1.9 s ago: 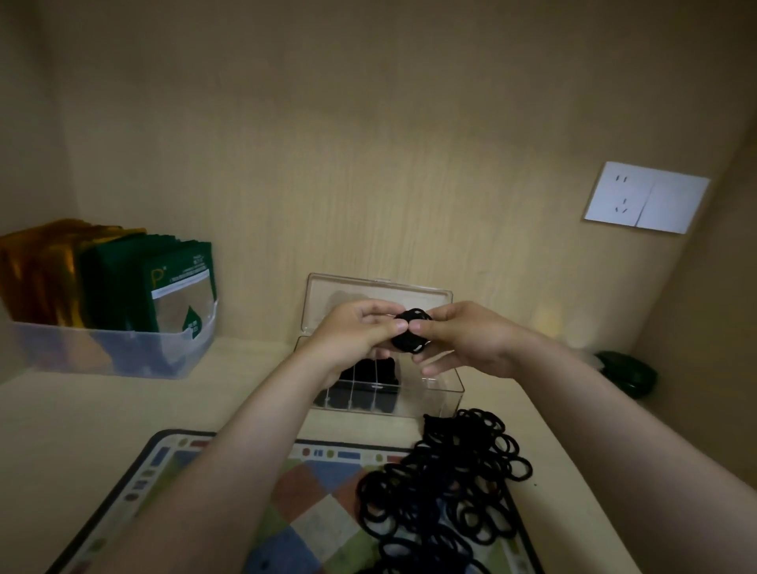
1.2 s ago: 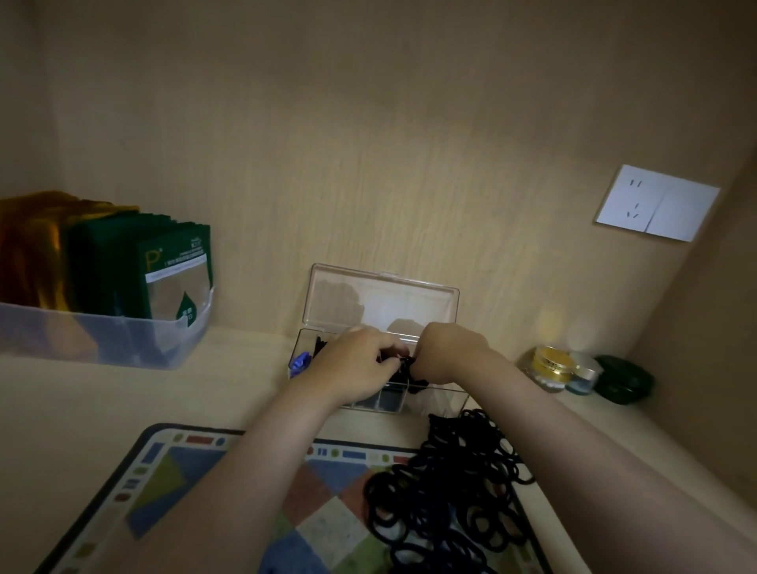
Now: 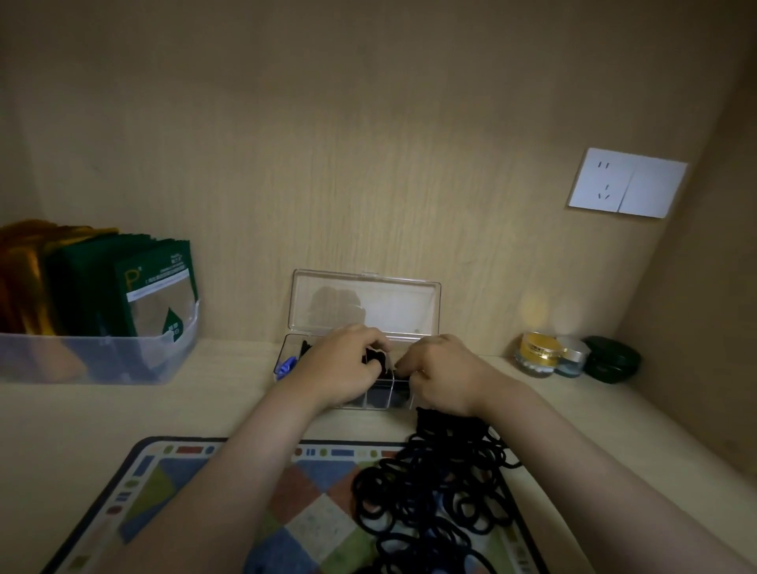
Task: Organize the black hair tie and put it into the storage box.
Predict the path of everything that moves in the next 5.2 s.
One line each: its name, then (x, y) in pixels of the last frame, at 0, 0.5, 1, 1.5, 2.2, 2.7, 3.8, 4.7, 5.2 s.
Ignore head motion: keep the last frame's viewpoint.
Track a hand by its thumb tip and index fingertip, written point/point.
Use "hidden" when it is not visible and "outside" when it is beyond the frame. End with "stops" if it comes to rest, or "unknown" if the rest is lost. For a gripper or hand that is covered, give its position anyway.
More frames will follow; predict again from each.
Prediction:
bunch of black hair ties: hidden (435, 422) (429, 421) (413, 408) (382, 412) (403, 416) (389, 416) (406, 406) (403, 409)
left hand: (377, 358)/(396, 347) (413, 392)/(424, 397) (405, 421)/(413, 391) (416, 404)/(423, 391) (384, 407)/(392, 391) (405, 401)/(412, 401) (390, 407)/(400, 397) (408, 407)/(419, 396) (402, 407)/(416, 386)
right hand: (416, 376)/(400, 387) (445, 408)/(423, 393) (424, 414)/(419, 410) (415, 399)/(408, 396) (419, 427)/(418, 423) (405, 401)/(405, 406) (425, 471)/(417, 462) (406, 393)/(411, 390) (413, 388)/(411, 378)

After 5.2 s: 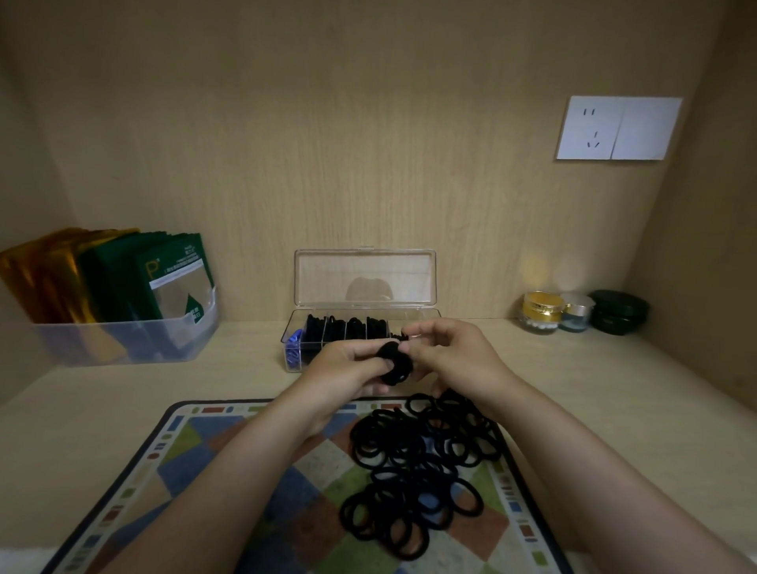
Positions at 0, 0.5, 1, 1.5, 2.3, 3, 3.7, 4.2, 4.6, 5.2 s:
bunch of black hair ties: (394, 362) (394, 367) (386, 367) (395, 368) (402, 359) (410, 303) (398, 328) (397, 332) stops
left hand: (394, 362)/(407, 343) (396, 369)/(407, 353) (388, 368)/(395, 355) (400, 368)/(406, 352) (395, 358)/(402, 337) (368, 299)/(380, 289) (378, 321)/(387, 298) (381, 323)/(393, 301) stops
right hand: (403, 344)/(402, 336) (396, 356)/(397, 343) (425, 418)/(417, 413) (402, 358)/(396, 368) (399, 355)/(403, 340) (405, 295)/(411, 303) (399, 318)/(407, 316) (394, 316)/(393, 309) (397, 318)/(406, 336) (405, 315)/(387, 315)

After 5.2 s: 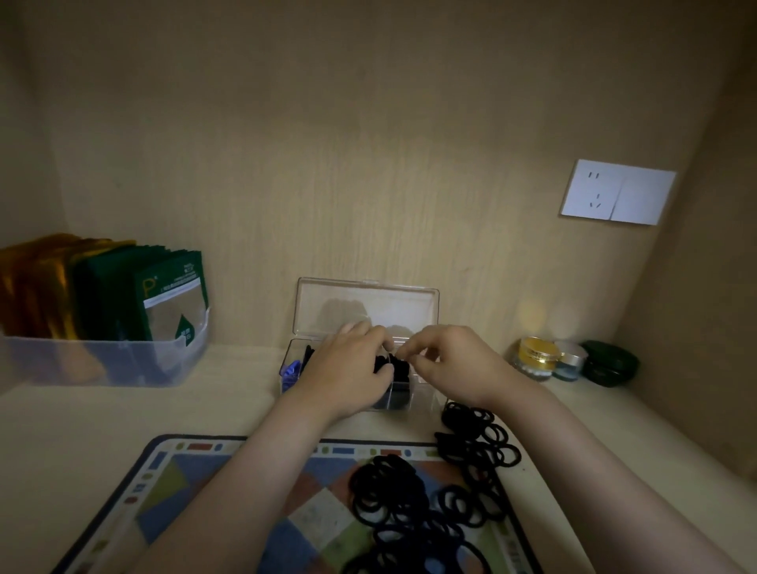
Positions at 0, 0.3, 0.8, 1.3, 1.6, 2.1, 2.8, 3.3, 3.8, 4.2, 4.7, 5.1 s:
bunch of black hair ties: hidden (385, 473) (382, 477) (364, 459) (361, 443) (388, 427) (353, 410) (366, 422) (386, 421) (366, 411) (353, 413) (372, 422)
left hand: (392, 361)/(397, 346) (376, 423)/(382, 429) (371, 478)/(379, 463) (368, 453)/(376, 439) (371, 433)/(371, 419) (387, 411)/(398, 412) (348, 397)/(356, 383) (365, 408)/(372, 389) (391, 415)/(392, 394) (357, 409)/(371, 385) (351, 409)/(363, 382) (380, 421)/(382, 401)
right hand: (412, 357)/(393, 356) (400, 431)/(387, 431) (391, 459)/(377, 460) (400, 475)/(383, 467) (398, 489)/(389, 483) (388, 413)/(385, 415) (394, 497)/(384, 470) (385, 458)/(388, 460) (384, 411)/(395, 420) (380, 406)/(389, 406) (363, 492)/(360, 488) (372, 412)/(376, 412)

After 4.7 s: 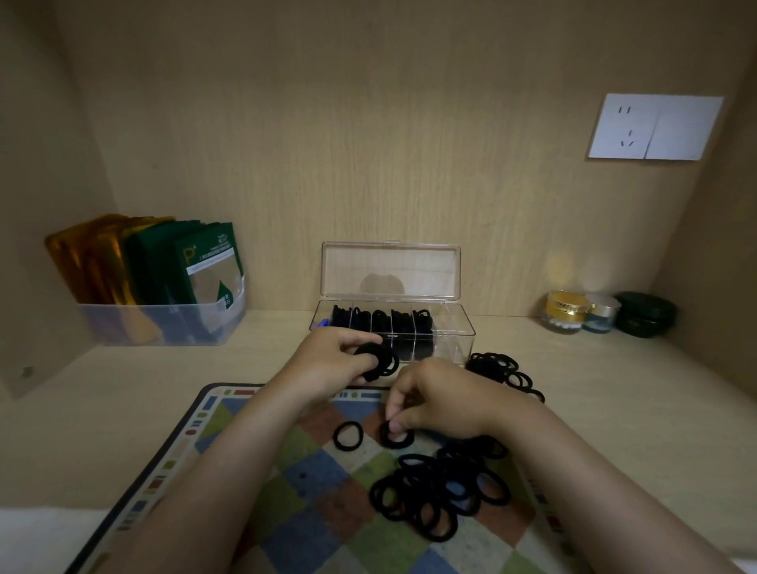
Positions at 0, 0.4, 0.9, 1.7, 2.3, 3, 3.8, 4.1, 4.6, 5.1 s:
bunch of black hair ties: (377, 359) (394, 364) (398, 363) (400, 368) (419, 348) (445, 309) (442, 334) (440, 343) (442, 345) hidden
left hand: (376, 356)/(386, 332) (402, 364)/(404, 348) (394, 365)/(399, 336) (352, 400)/(350, 401) (418, 338)/(420, 337) (419, 296)/(430, 286) (435, 321)/(444, 311) (426, 317)/(438, 308) (431, 326)/(442, 313) (477, 354)/(493, 353)
right hand: (389, 426)/(386, 424) (394, 357)/(398, 356) (394, 358)/(388, 360) (395, 364)/(393, 369) (411, 343)/(416, 337) (443, 305)/(451, 314) (465, 308)/(445, 309) (451, 328)/(439, 339) (457, 336)/(440, 346) (504, 364)/(481, 359)

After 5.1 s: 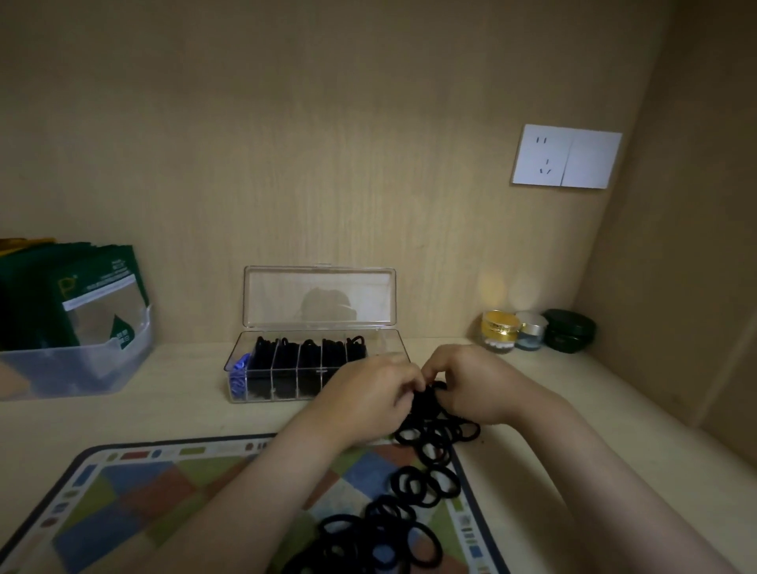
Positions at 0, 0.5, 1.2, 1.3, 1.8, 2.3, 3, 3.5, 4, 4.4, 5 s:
bunch of black hair ties: (428, 395) (422, 395) (401, 382) (389, 386) (383, 405) (379, 403) (399, 389) (401, 394) (398, 387) (396, 385) (401, 375)
left hand: (411, 388)/(427, 385) (399, 392)/(413, 375) (408, 382)/(403, 376) (396, 378)/(397, 380) (389, 401)/(408, 386) (391, 398)/(399, 388) (403, 389)/(411, 379) (401, 395)/(408, 378) (398, 388)/(402, 372) (398, 382)/(402, 369) (406, 376)/(407, 364)
right hand: (439, 395)/(416, 391) (429, 394)/(417, 386) (405, 373)/(406, 370) (412, 369)/(412, 365) (405, 405)/(411, 395) (419, 372)/(409, 368) (404, 383)/(394, 374) (456, 397)/(437, 380) (436, 381)/(435, 386) (418, 366)/(418, 387) (407, 366)/(407, 371)

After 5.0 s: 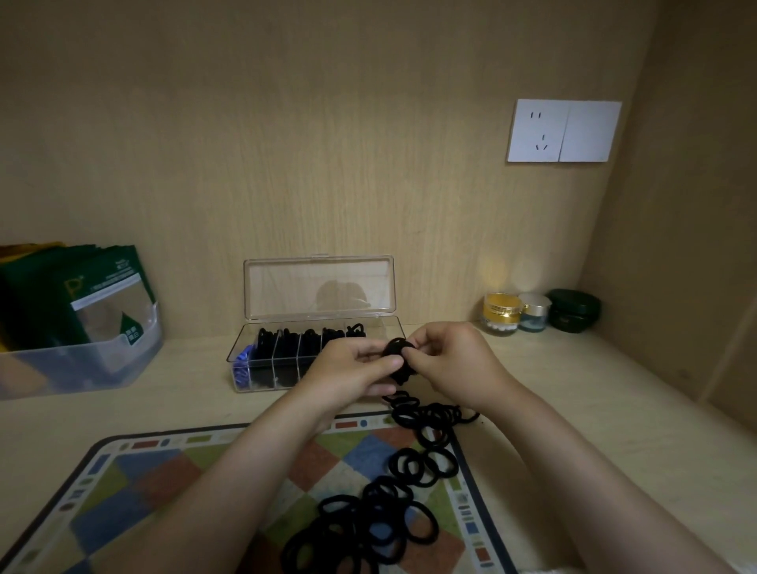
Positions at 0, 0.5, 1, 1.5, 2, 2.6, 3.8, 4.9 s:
bunch of black hair ties: (399, 360) (393, 349) (379, 310) (376, 343) (375, 343) hidden (377, 349) (377, 349)
left hand: (403, 359)/(404, 349) (387, 348)/(386, 331) (330, 313)/(345, 298) (350, 336)/(356, 308) (359, 344)/(364, 319) (383, 349)/(391, 348) (405, 397)/(414, 390) (412, 415)/(420, 391)
right hand: (403, 350)/(404, 355) (392, 345)/(384, 352) (376, 305)/(385, 313) (377, 329)/(383, 331) (390, 318)/(368, 322) (412, 335)/(392, 342) (433, 405)/(425, 402) (438, 409)/(432, 412)

